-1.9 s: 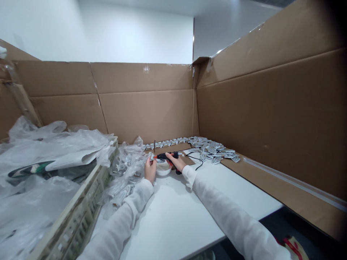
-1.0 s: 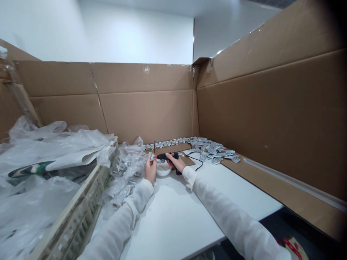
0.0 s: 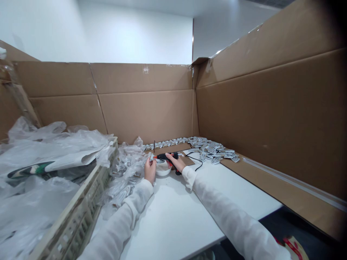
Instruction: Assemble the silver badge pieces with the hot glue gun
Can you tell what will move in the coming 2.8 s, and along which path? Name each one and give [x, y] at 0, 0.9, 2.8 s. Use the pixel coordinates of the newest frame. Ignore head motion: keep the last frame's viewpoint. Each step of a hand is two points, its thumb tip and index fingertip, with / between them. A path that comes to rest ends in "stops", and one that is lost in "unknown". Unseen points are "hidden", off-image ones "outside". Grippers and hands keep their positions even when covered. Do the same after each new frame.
black hot glue gun: [168, 156] [168, 156] [175, 151]
right hand: [167, 153]/[169, 164] [167, 153]/[169, 164] [170, 153]/[171, 156]

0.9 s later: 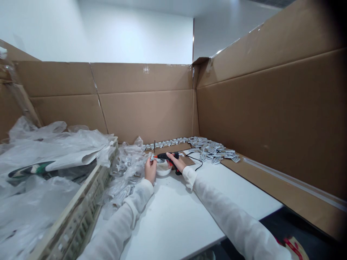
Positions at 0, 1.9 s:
black hot glue gun: [168, 156] [176, 151]
right hand: [167, 153]/[169, 164] [171, 153]/[171, 156]

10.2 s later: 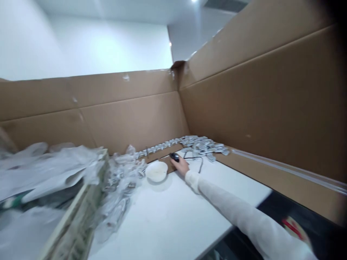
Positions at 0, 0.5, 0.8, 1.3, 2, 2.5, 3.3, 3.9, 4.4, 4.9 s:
black hot glue gun: [175, 157] [169, 157] [169, 160] [169, 161] [169, 161] [169, 161] [165, 158] [167, 156] stops
silver badge piece: hidden hidden hidden hidden [136, 193] [145, 180] [157, 162] [159, 161] stops
small clear plastic bag: hidden [126, 178] [133, 172] [134, 177] [124, 175] hidden hidden hidden hidden hidden
right hand: [171, 160]/[171, 159] [166, 160]/[169, 159] [167, 163]/[168, 162] [167, 163]/[169, 164] [167, 164]/[169, 164] [167, 164]/[168, 163] [161, 162]/[163, 165] [163, 160]/[163, 160] [163, 161]/[165, 162] [165, 161]/[166, 162]

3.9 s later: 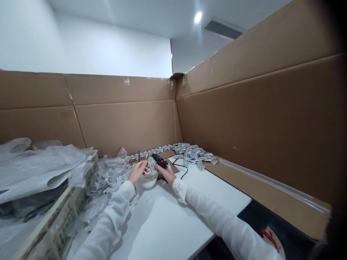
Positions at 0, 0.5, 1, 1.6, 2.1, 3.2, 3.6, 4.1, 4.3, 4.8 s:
silver badge piece: [152, 165] [153, 167] [153, 166] [152, 166] [152, 167] [152, 165] [151, 166] [148, 165] [143, 164] [144, 166]
left hand: [149, 162]/[151, 164] [146, 176]/[147, 180] [148, 178]/[148, 182] [145, 177]/[145, 179] [150, 167]/[149, 167] [152, 168]/[152, 167] [152, 170]/[151, 171] [153, 166]/[150, 167] [148, 166]/[145, 166] [150, 165]/[148, 167]
right hand: [156, 164]/[156, 165] [156, 165]/[157, 167] [157, 165]/[158, 167] [157, 166]/[158, 169] [156, 166]/[157, 168] [158, 163]/[157, 163] [156, 165]/[156, 164] [160, 159]/[160, 164] [162, 159]/[160, 166] [157, 166]/[155, 166]

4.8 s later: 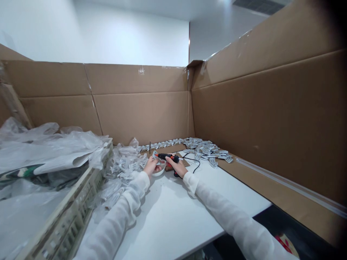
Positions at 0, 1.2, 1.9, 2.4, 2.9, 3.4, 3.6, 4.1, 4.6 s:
black hot glue gun: [169, 157] [169, 158] [169, 157] [169, 158] [169, 157] [172, 155] [175, 153] [169, 156] [169, 157]
right hand: [167, 158]/[165, 158] [166, 157]/[167, 164] [166, 157]/[169, 165] [166, 157]/[168, 164] [166, 157]/[167, 163] [169, 154]/[170, 162] [172, 152]/[171, 159] [168, 155]/[168, 163] [167, 155]/[168, 163]

